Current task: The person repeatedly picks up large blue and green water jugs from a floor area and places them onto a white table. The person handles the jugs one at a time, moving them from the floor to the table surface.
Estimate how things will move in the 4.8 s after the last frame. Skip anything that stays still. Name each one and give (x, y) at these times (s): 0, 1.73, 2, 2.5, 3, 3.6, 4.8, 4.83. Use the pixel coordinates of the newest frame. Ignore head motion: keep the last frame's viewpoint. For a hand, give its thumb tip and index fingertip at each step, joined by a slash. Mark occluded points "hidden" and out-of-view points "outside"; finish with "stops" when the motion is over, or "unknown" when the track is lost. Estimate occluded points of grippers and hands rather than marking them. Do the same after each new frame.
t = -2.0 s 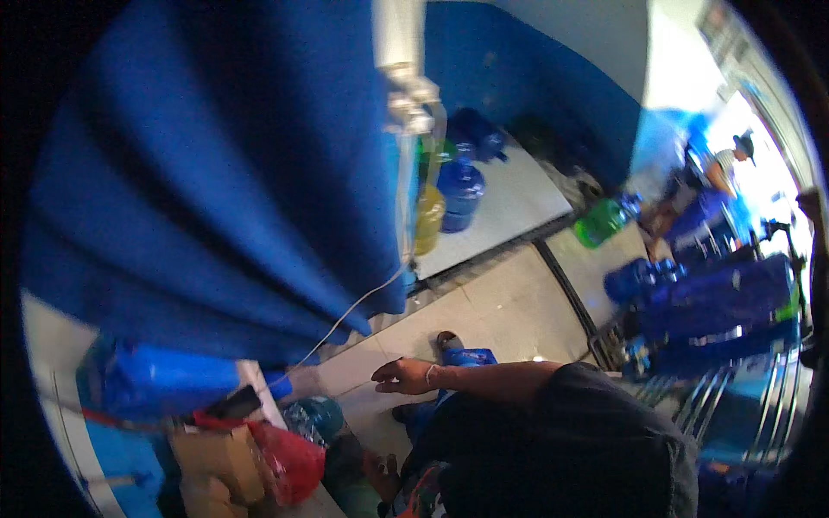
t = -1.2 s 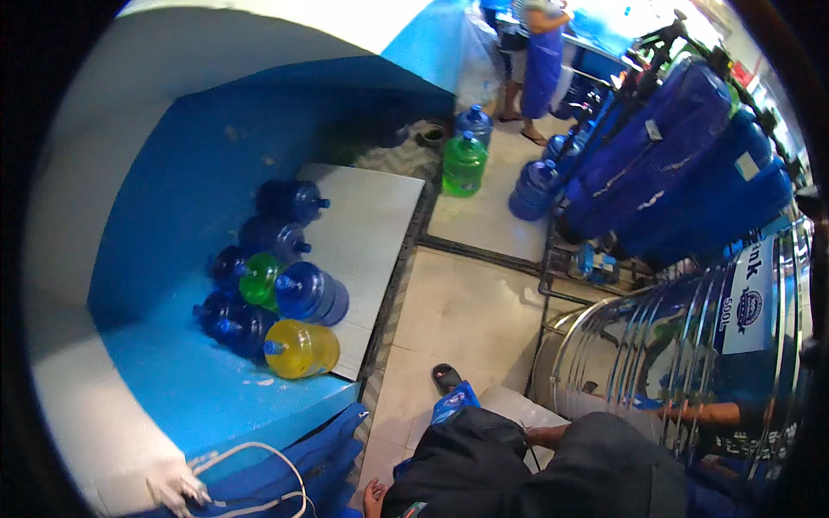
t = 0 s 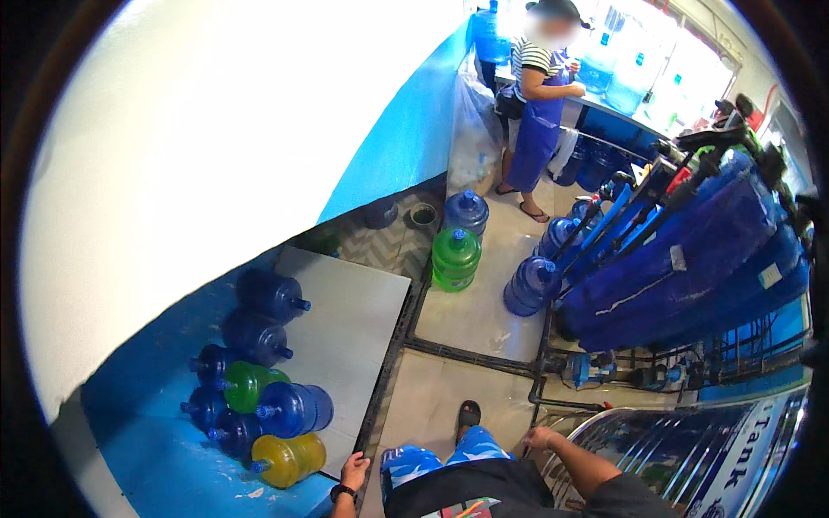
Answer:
empty green water jug: (319, 242) (319, 242) (312, 232) (311, 226) (324, 213) (329, 198) stops
empty dark blue water jug: (271, 294) (271, 294) (271, 294) (271, 294) (271, 294) (271, 294) (318, 239) (320, 234)
left hand: (364, 464)/(355, 458) (339, 334)/(324, 336) (346, 335)/(329, 335) (348, 335)/(330, 336) stops
right hand: (515, 444)/(520, 445) (296, 303)/(302, 298) (329, 254)/(335, 249) (332, 243)/(341, 244) (328, 211)/(336, 201) (303, 261)/(297, 253) (319, 237)/(319, 238) (322, 226)/(320, 227)

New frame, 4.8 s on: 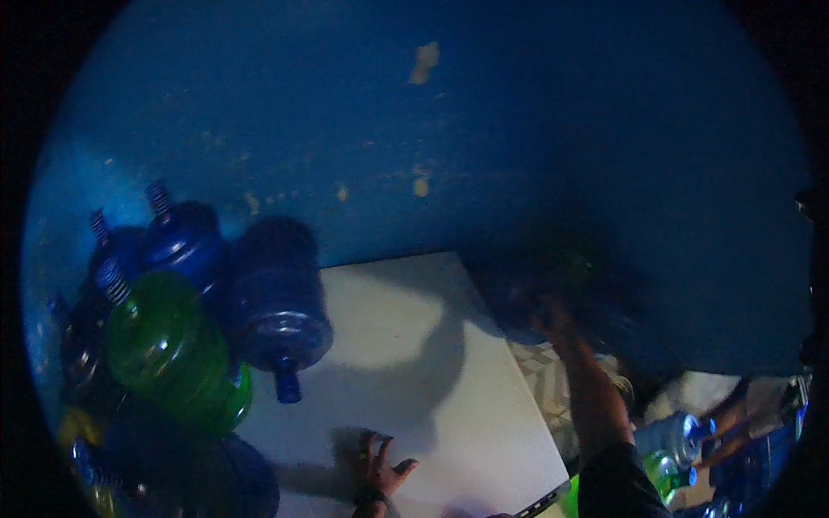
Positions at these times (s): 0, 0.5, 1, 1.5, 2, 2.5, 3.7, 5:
empty dark blue water jug: (518, 298) (513, 277) stops
empty dark blue water jug: (278, 298) (278, 298) (344, 332) (567, 385) (543, 342) stops
full green water jug: (654, 479) (654, 479) (654, 479) (654, 479) (654, 479) (631, 490) outside outside
left hand: (416, 465)/(390, 442) (407, 467)/(381, 444) (408, 466)/(383, 441) (401, 462)/(380, 440) (384, 454)/(365, 432) (395, 450)/(382, 432) outside outside
right hand: (542, 292)/(534, 290) (289, 368)/(294, 373) (418, 396)/(407, 399) (611, 449)/(598, 454) (569, 372)/(573, 356) (676, 473)/(678, 470) outside outside

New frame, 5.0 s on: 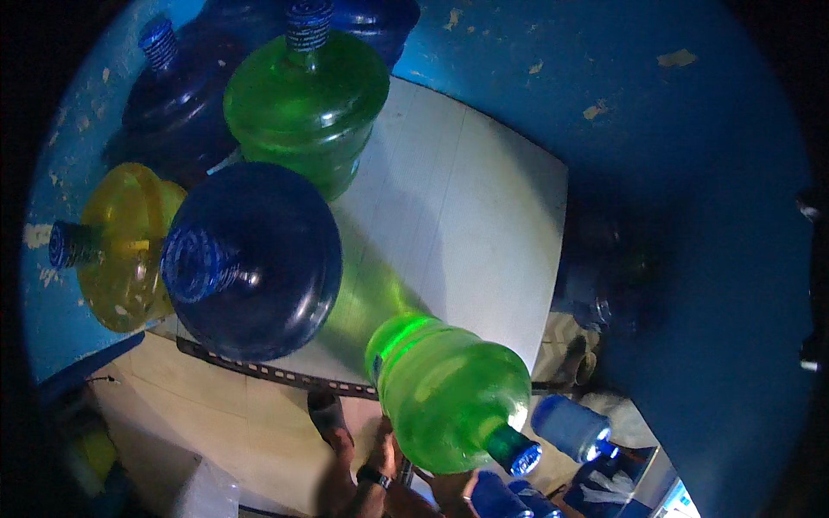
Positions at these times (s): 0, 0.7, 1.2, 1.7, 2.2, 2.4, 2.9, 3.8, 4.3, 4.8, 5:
full green water jug: (447, 392) (478, 196) (450, 99) stops
full light blue water jug: (573, 427) (573, 427) (573, 427) (573, 427) (565, 428) (567, 432) (538, 452) (496, 480) (479, 405) (485, 415) (484, 414)
left hand: (378, 418)/(402, 413) (402, 400)/(402, 385) (437, 429)/(437, 415) (456, 442)/(452, 430) (454, 465)/(449, 455) (468, 465)/(463, 456) (482, 467)/(477, 460) (436, 468)/(451, 459) (415, 435)/(412, 414) outside/(320, 437) outside/(404, 428)
right hand: (482, 459)/(469, 443) (511, 257)/(480, 226) (388, 328)/(383, 310) (507, 429)/(509, 414) (593, 459)/(608, 442) (587, 463)/(595, 458) (531, 476)/(535, 470) outside/(551, 515) (514, 454)/(529, 432) (517, 448)/(536, 422) (510, 448)/(532, 420)

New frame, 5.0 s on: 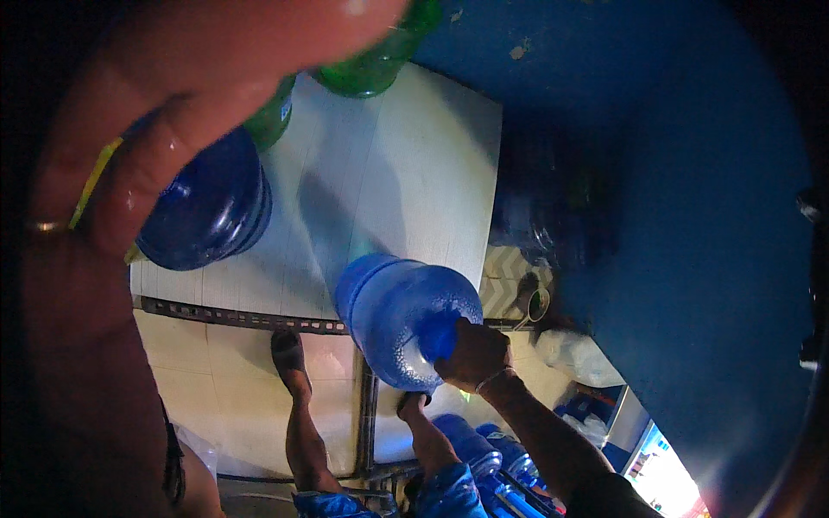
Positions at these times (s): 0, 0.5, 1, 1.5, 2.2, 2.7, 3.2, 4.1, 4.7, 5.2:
full light blue water jug: (408, 321) (412, 323) (414, 321) (402, 284) (360, 114) stops
full green water jug with label: hidden hidden hidden hidden hidden hidden (618, 447) (618, 447) (615, 478) (593, 469)
left hand: (271, 304)/(219, 152) (328, 305)/(243, 102) (381, 370)/(386, 359) (364, 348)/(359, 328) (354, 356)/(357, 334) (352, 369)/(363, 357) (405, 382)/(407, 373) (383, 381)/(385, 370) (548, 454)/(541, 443) (546, 442)/(540, 444)
right hand: (440, 358)/(461, 331) (430, 351)/(450, 327) (475, 352)/(443, 348) (456, 325)/(430, 304) (344, 247)/(340, 231) (421, 479)/(423, 464) (415, 473)/(425, 457) (535, 496)/(538, 498) (669, 510)/(682, 502) (637, 484)/(653, 465)

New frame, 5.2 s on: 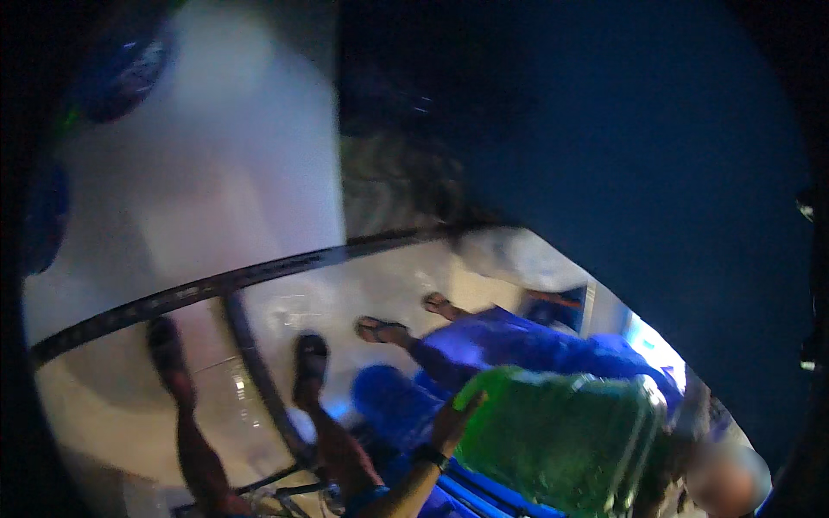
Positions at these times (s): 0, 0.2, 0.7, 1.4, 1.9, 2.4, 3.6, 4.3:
full green water jug with label: (560, 440) (521, 454) (289, 418) (67, 216) (77, 140) (86, 226) stops
left hand: (482, 396)/(479, 396) (437, 416)/(438, 416) (220, 368)/(229, 366) (71, 292)/(90, 267) (60, 222)/(76, 202) outside/(154, 488) (147, 481)/(143, 462) outside/(213, 500)
right hand: (639, 449)/(658, 410) (528, 408)/(549, 354) (352, 383)/(392, 330) unknown

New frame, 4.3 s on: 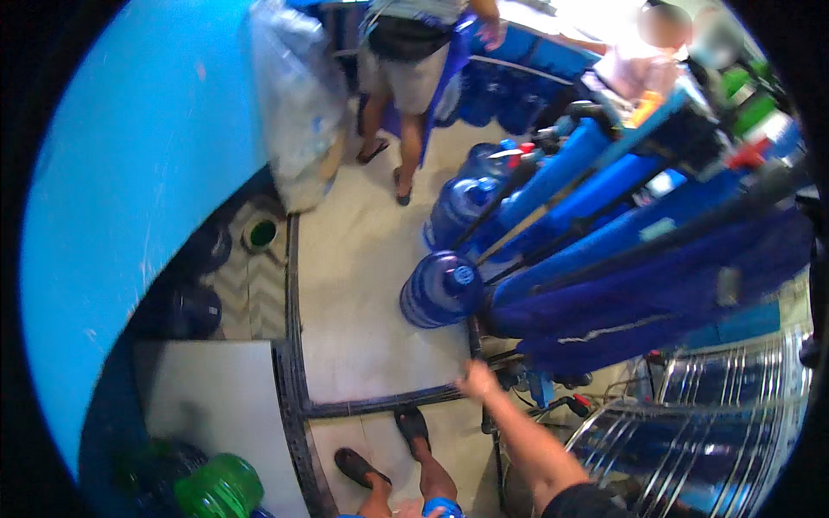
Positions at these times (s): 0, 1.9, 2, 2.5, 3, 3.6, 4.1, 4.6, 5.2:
full blue water jug: (440, 289) (409, 374) (397, 368) (348, 412) (252, 437) (264, 403) (153, 405) (130, 407) hidden
left hand: (437, 511)/(411, 498) (397, 449)/(401, 445) (393, 439)/(401, 433) (350, 448)/(369, 430) (282, 469)/(287, 450) (268, 465)/(272, 452) (256, 461)/(263, 445) (280, 458)/(286, 443) (320, 440)/(337, 430)
right hand: (454, 379)/(462, 363) (441, 380)/(442, 370) (424, 373)/(422, 364) (365, 430)/(362, 407) (236, 460)/(220, 440) (289, 428)/(289, 405) (183, 425)/(163, 402) (219, 445)/(216, 445) (450, 334)/(450, 331)

